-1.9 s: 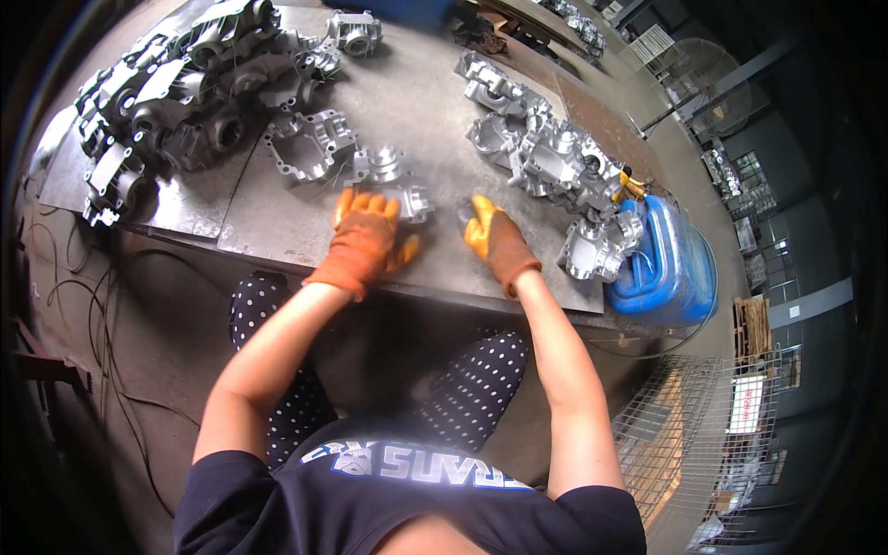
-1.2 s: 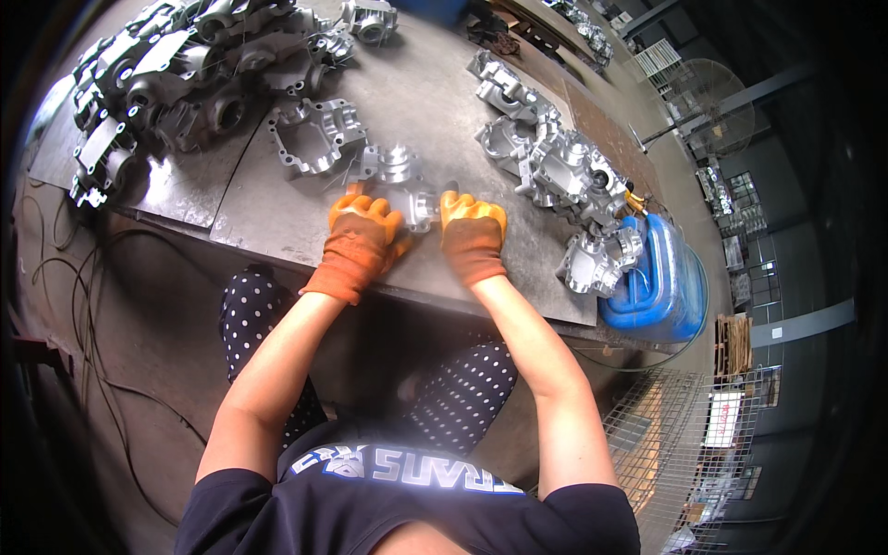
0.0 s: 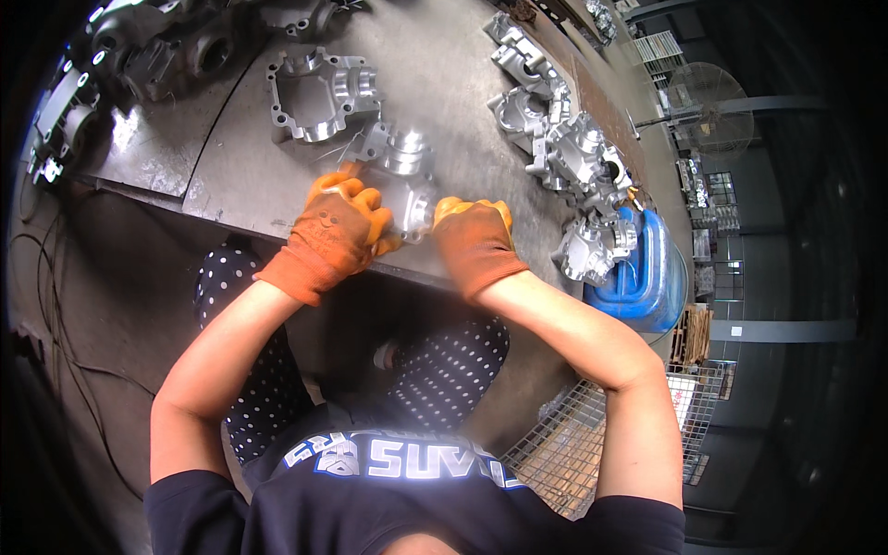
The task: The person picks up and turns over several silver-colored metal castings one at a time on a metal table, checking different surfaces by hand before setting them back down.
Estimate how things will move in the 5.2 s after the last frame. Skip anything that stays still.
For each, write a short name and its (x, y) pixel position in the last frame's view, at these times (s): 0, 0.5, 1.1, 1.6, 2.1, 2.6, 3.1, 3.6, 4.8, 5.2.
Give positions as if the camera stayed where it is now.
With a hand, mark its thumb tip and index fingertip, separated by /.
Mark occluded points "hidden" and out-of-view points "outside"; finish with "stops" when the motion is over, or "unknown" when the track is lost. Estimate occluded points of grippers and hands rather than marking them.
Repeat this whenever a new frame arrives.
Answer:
silver metal casting half: (393, 180) (381, 215) (400, 210) (445, 196) (443, 195) (443, 200) (466, 192) (449, 142) (447, 138) (456, 145)
dark handheld deburring tool: hidden hidden (440, 255) (501, 231) (498, 235) (494, 240) (491, 244) (480, 194) hidden hidden
left hand: (389, 240)/(380, 224) (345, 266)/(354, 250) (354, 258)/(371, 236) (434, 250)/(437, 207) (445, 250)/(433, 223) (446, 253)/(433, 224) (470, 241)/(485, 179) (447, 202)/(439, 171) (447, 201)/(435, 178) (425, 196)/(428, 170)
right hand: (460, 233)/(457, 223) (439, 284)/(438, 268) (437, 263)/(423, 254) (505, 234)/(510, 224) (504, 211)/(508, 208) (501, 247)/(505, 240) (489, 250)/(488, 230) (484, 198)/(494, 190) (484, 185)/(483, 187) (490, 210)/(486, 206)

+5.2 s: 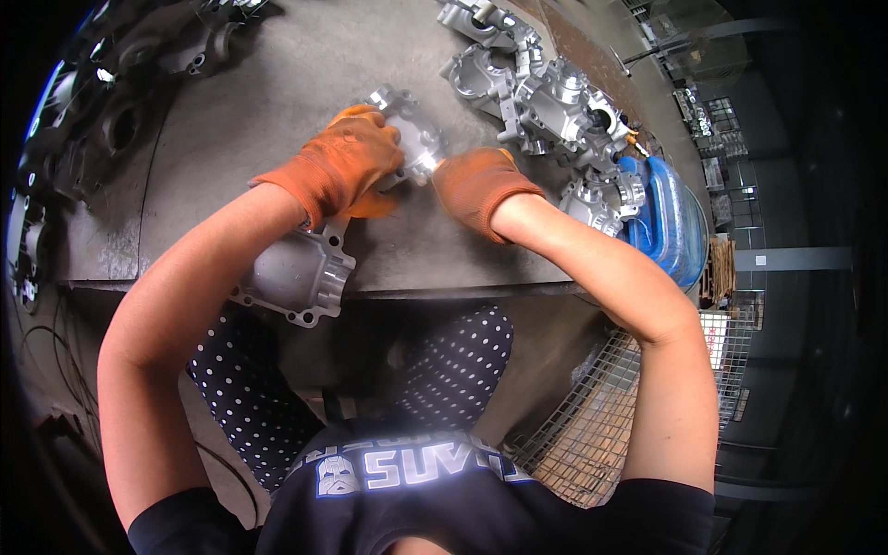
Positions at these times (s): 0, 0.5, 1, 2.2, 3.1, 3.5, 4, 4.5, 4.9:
silver metal casting half: (404, 136) (424, 147) (390, 146) (373, 183) stops
silver metal casting half: (294, 272) (294, 272) (294, 272) (266, 235) (265, 221) (259, 225) (267, 229) (267, 204) (298, 245)
dark handheld deburring tool: hidden (423, 206) (303, 279) hidden hidden hidden (358, 267) (358, 243) (429, 168)
left hand: (383, 201)/(382, 170) (378, 193)/(378, 175) (341, 100)/(378, 96) (340, 262)/(318, 215) (343, 254)/(334, 234) (305, 270)/(308, 232) (286, 270)/(302, 230) (208, 179)/(234, 162) (329, 273)/(330, 226)
right hand: (466, 197)/(462, 191) (429, 221)/(429, 210) (342, 339)/(318, 283) (389, 225)/(403, 206) (397, 237)/(403, 224) (387, 255)/(391, 246) (380, 277)/(368, 258) (345, 270)/(344, 246) (415, 182)/(421, 159)

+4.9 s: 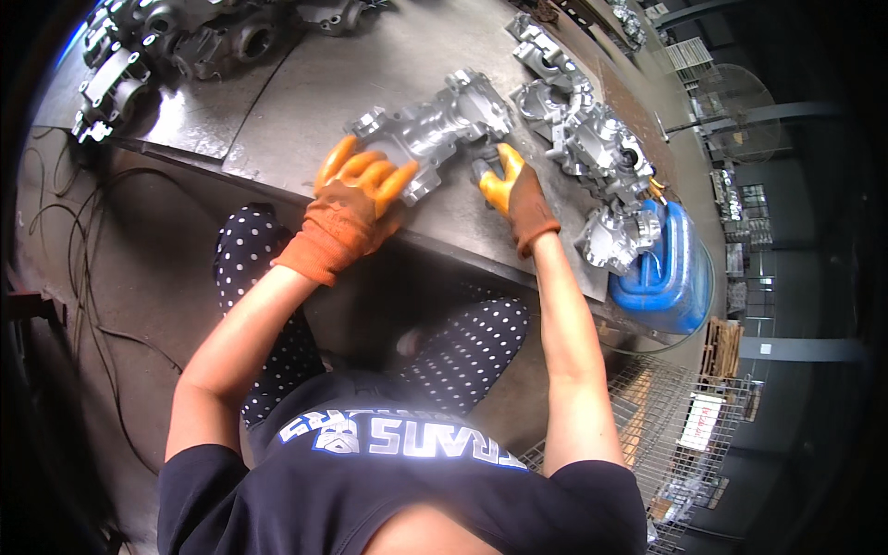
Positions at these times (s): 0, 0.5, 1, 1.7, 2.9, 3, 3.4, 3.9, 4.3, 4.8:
silver metal casting half: (409, 150) (423, 172) (427, 166) (460, 140) (378, 152) (378, 151) (379, 152) (381, 149) (374, 161) (372, 162)
dark handheld deburring tool: (490, 162) (466, 218) (512, 120) (526, 232) hidden hidden hidden hidden hidden (402, 217)
left hand: (393, 215)/(410, 173) (427, 227)/(409, 208) (423, 227)/(405, 206) (486, 190)/(479, 140) (394, 201)/(381, 178) (397, 200)/(382, 179) (397, 199)/(382, 183) (387, 204)/(376, 187) (343, 210)/(346, 189) (324, 206)/(339, 185)
right hand: (477, 169)/(484, 155) (460, 228)/(479, 219) (507, 130)/(517, 111) (541, 196)/(518, 189) (446, 177)/(451, 163) (445, 176)/(451, 165) (446, 179)/(454, 161) (451, 189)/(451, 179) (430, 216)/(435, 211) (419, 226)/(405, 215)

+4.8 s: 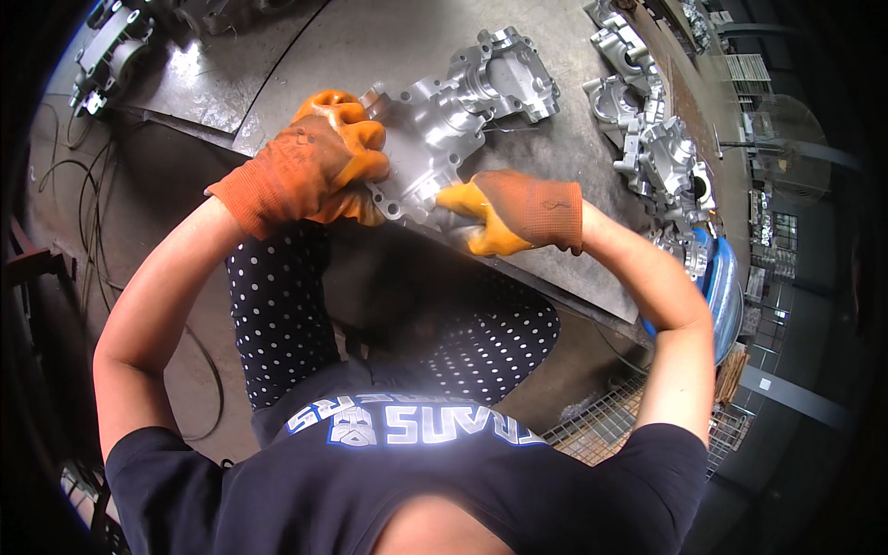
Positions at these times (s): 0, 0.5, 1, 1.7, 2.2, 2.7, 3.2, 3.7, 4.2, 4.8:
silver metal casting half: (419, 148) (523, 167) (536, 173) (536, 182) (543, 177) (541, 175) (538, 174) (515, 178) (503, 178) (530, 150)
dark handheld deburring tool: (447, 218) (583, 241) (584, 236) (585, 229) (577, 209) hidden hidden hidden (531, 241) (542, 226)
left hand: (356, 196)/(376, 173) (520, 266)/(550, 203) (501, 206)/(520, 179) (522, 230)/(531, 180) (521, 237)/(526, 190) (535, 244)/(525, 197) (527, 241)/(521, 196) (461, 216)/(490, 181) (438, 209)/(480, 186) (457, 144)/(515, 121)
right hand: (466, 233)/(450, 214) (582, 244)/(589, 231) (597, 181)/(594, 178) (586, 236)/(589, 223) (574, 218)/(587, 210) (590, 215)/(595, 203) (577, 222)/(588, 207) (567, 257)/(555, 245) (534, 252)/(522, 226) (537, 229)/(526, 215)

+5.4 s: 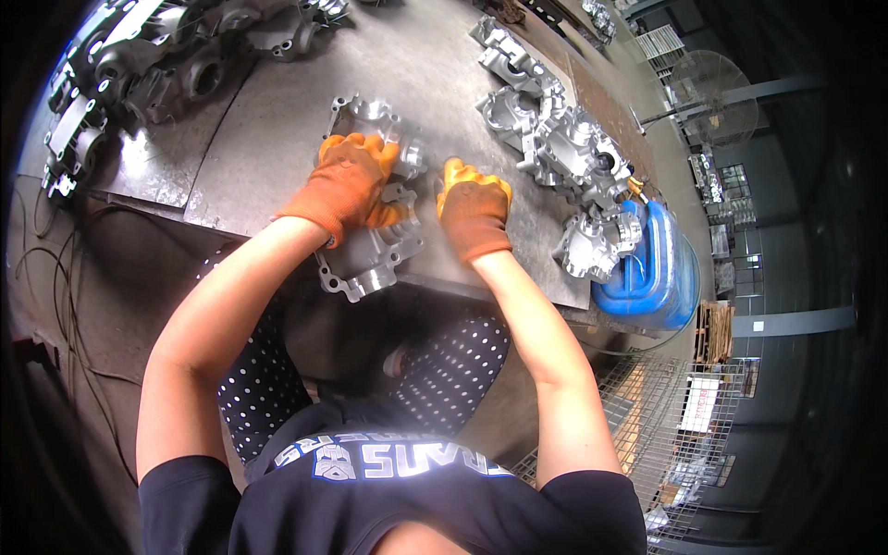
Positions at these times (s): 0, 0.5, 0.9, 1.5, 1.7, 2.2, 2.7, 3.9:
silver metal casting half: (369, 250) (369, 250) (369, 250) (369, 250) (369, 250) (369, 250) (369, 250) (360, 182)
silver metal casting half: (375, 139) (377, 140) (378, 142) (379, 144) (380, 140) (375, 136) (366, 143) (459, 195)
dark handheld deburring tool: hidden hidden hidden hidden hidden hidden (403, 201) (472, 243)
left hand: (399, 211)/(387, 160) (403, 209)/(388, 164) (405, 210)/(390, 168) (405, 207)/(389, 168) (404, 204)/(390, 166) (365, 198)/(375, 157) (322, 194)/(368, 157) (389, 245)/(377, 213)
right hand: (450, 189)/(458, 176) (449, 168)/(455, 160) (454, 169)/(457, 161) (453, 172)/(461, 159) (454, 170)/(458, 160) (443, 191)/(440, 189) (420, 205)/(414, 196) (465, 254)/(472, 232)

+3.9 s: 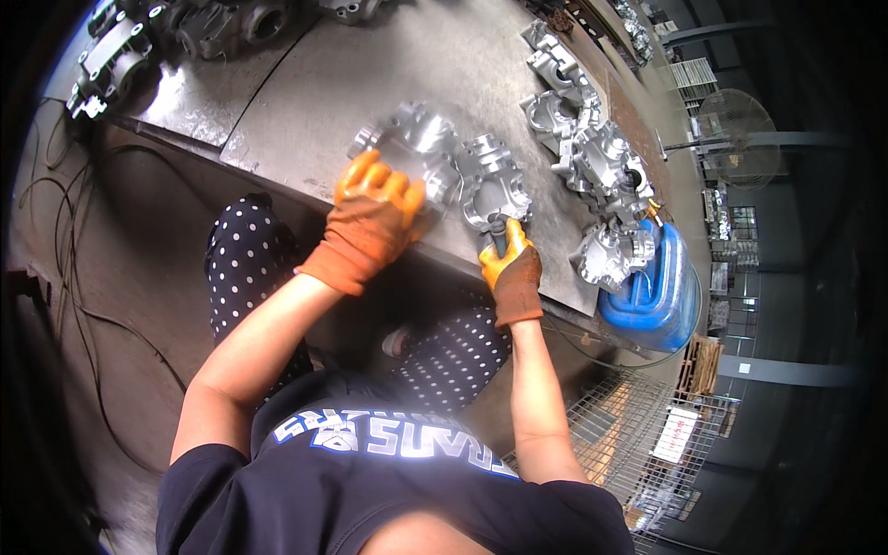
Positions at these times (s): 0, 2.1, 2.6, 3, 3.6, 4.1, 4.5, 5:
silver metal casting half: (409, 153) (434, 72) (470, 4) stops
silver metal casting half: (493, 185) (426, 94) (468, 17) stops
dark handheld deburring tool: (498, 233) (537, 225) (536, 239) (589, 204) (679, 141) (477, 163) (489, 180) hidden
silver metal casting half: (606, 160) (606, 160) (579, 159) (589, 167) (598, 85) (400, 166) (396, 160) (380, 158)
silver metal casting half: hidden hidden hidden hidden (583, 79) (423, 94) stops
left hand: (424, 220)/(418, 186) (418, 121)/(452, 81) (569, 197)/(587, 171) (571, 169)/(578, 162) (538, 94)/(579, 98) (359, 70)/(380, 71) (435, 232)/(433, 184) (388, 213)/(380, 183)
right hand: (489, 242)/(499, 222) (525, 217)/(540, 211) (534, 233)/(539, 232) (623, 192)/(641, 184) (666, 151)/(666, 153) (466, 170)/(452, 178) (483, 184)/(490, 174) (461, 187)/(467, 183)

